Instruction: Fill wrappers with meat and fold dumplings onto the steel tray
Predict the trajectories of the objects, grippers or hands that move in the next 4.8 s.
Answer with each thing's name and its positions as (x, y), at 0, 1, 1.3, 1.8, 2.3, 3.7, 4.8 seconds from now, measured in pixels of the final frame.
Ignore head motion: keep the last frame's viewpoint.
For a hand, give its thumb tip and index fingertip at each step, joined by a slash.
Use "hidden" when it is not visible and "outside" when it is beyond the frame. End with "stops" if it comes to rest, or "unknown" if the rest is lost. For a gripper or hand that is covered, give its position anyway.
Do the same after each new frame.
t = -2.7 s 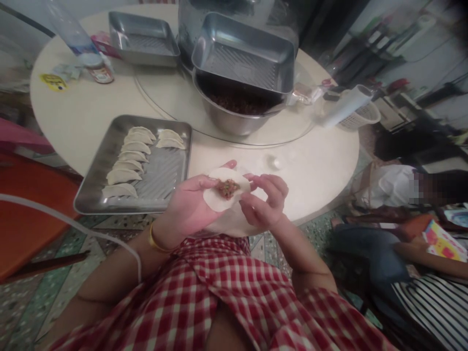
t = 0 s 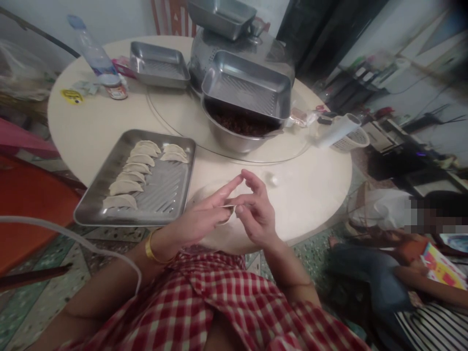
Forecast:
meat-filled dumpling wrapper: (231, 208) (224, 202) (224, 204) (220, 203) (220, 203) (216, 206) (216, 201)
left hand: (231, 213)/(243, 179) (228, 198)/(221, 196) (222, 200)/(220, 200) (214, 197)/(218, 202) (216, 198)/(214, 200) (213, 202)/(213, 203) (209, 195)/(211, 198)
right hand: (238, 207)/(231, 205) (231, 203)/(230, 193) (228, 205)/(226, 200) (225, 201)/(221, 198) (219, 205)/(216, 201) (220, 206)/(216, 206) (213, 203)/(209, 194)

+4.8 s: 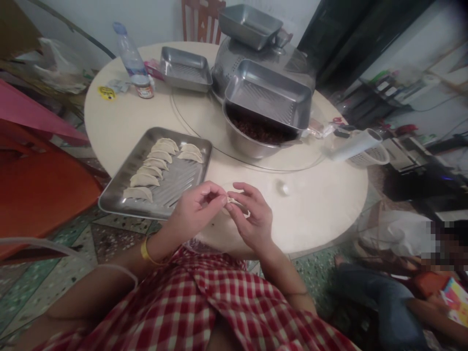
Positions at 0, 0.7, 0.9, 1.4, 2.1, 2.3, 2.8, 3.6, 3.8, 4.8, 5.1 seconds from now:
left hand: (224, 196)/(226, 200) (222, 199)/(224, 197) (223, 204)/(226, 203) (221, 204)/(227, 204) (221, 202)/(220, 205) (221, 201)/(220, 204) (221, 205)/(225, 204) (221, 204)/(224, 197) (219, 201)/(222, 204) (231, 195)/(226, 189) (235, 204)/(231, 202)
right hand: (228, 205)/(226, 195) (232, 202)/(226, 196) (232, 201)/(228, 195) (234, 201)/(229, 197) (232, 205)/(226, 200) (228, 207)/(224, 202) (230, 202)/(227, 201) (233, 198)/(228, 195) (232, 198)/(228, 195) (247, 201)/(242, 192) (244, 201)/(241, 201)

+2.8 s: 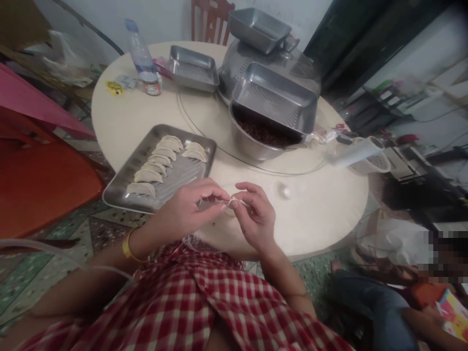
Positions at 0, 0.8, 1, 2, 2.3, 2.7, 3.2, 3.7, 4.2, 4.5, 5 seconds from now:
meat-filled dumpling wrapper: (230, 203) (229, 200) (228, 199) (237, 200) (238, 205) (236, 204) (238, 202) stops
left hand: (225, 204)/(229, 203) (225, 203)/(228, 196) (223, 200)/(226, 203) (236, 194)/(230, 188) (239, 204)/(234, 201) (236, 202)/(233, 199) (231, 195)/(234, 196) (237, 203)/(239, 198) (244, 208)/(242, 206) (246, 206)/(244, 202) (245, 203)/(247, 202)
right hand: (234, 201)/(231, 200) (237, 198)/(233, 194) (237, 198)/(232, 194) (251, 201)/(247, 192) (248, 200)/(245, 200) (247, 204)/(240, 202) (257, 205)/(253, 200) (252, 207)/(249, 202) (252, 205)/(248, 203) (257, 210)/(248, 205) (251, 209)/(249, 204)

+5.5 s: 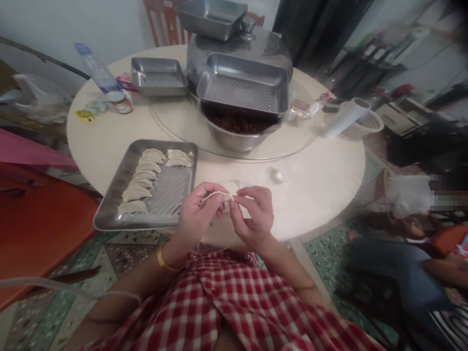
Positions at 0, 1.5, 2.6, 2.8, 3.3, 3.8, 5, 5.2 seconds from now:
meat-filled dumpling wrapper: (222, 198) (228, 204) (226, 202) (221, 203) (212, 204) (207, 206) (173, 164) (174, 165)
left hand: (222, 195)/(224, 195) (221, 200)/(234, 186) (224, 204)/(228, 180) (219, 203)/(223, 180) (209, 203)/(215, 179) (210, 202)/(212, 175) (170, 165)/(177, 161) (168, 166)/(177, 166)
right hand: (233, 202)/(232, 202) (226, 202)/(217, 198) (225, 199)/(216, 198) (222, 203)/(213, 197) (212, 205)/(207, 196) (208, 203)/(202, 200) (177, 164)/(178, 169) (179, 165)/(180, 167)

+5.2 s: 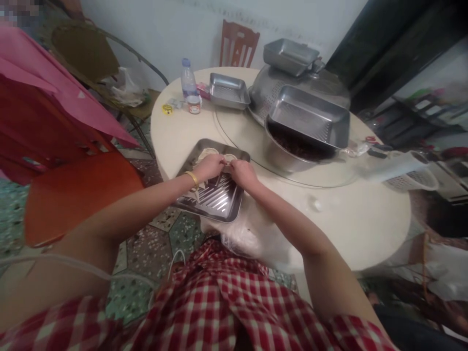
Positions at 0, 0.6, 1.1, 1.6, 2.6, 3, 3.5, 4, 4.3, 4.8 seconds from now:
left hand: (222, 165)/(227, 167) (223, 166)/(220, 167) (220, 168)/(216, 168) (220, 167)/(214, 167) (235, 169)/(230, 169) (266, 196)/(259, 200) (289, 229)/(271, 235) (275, 230)/(275, 221) (270, 224)/(269, 218) (268, 219)/(266, 215)
right hand: (232, 167)/(229, 168) (235, 168)/(238, 169) (235, 171)/(236, 171) (234, 170)/(236, 171) (326, 217)/(321, 216) (304, 220)/(303, 221) (311, 235)/(310, 231) (284, 239)/(284, 232) (278, 238)/(279, 234) (286, 230)/(283, 226)

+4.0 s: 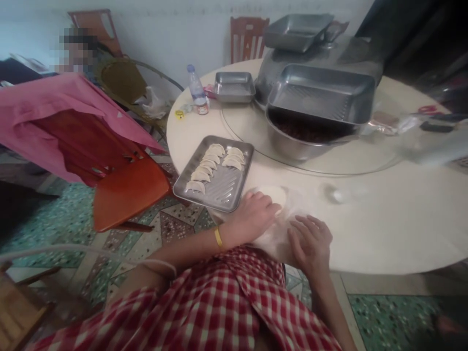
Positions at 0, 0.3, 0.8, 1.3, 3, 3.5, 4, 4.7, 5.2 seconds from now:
left hand: (277, 220)/(278, 211) (272, 214)/(272, 208) (271, 208)/(269, 205) (272, 202)/(268, 206) unknown
right hand: (290, 230)/(290, 223) (285, 230)/(286, 226) (290, 221)/(287, 217) (282, 207)/(277, 205) (289, 212)/(276, 203) (278, 210)/(268, 204) (280, 219)/(275, 211) (279, 222)/(274, 215) (274, 221)/(270, 213)

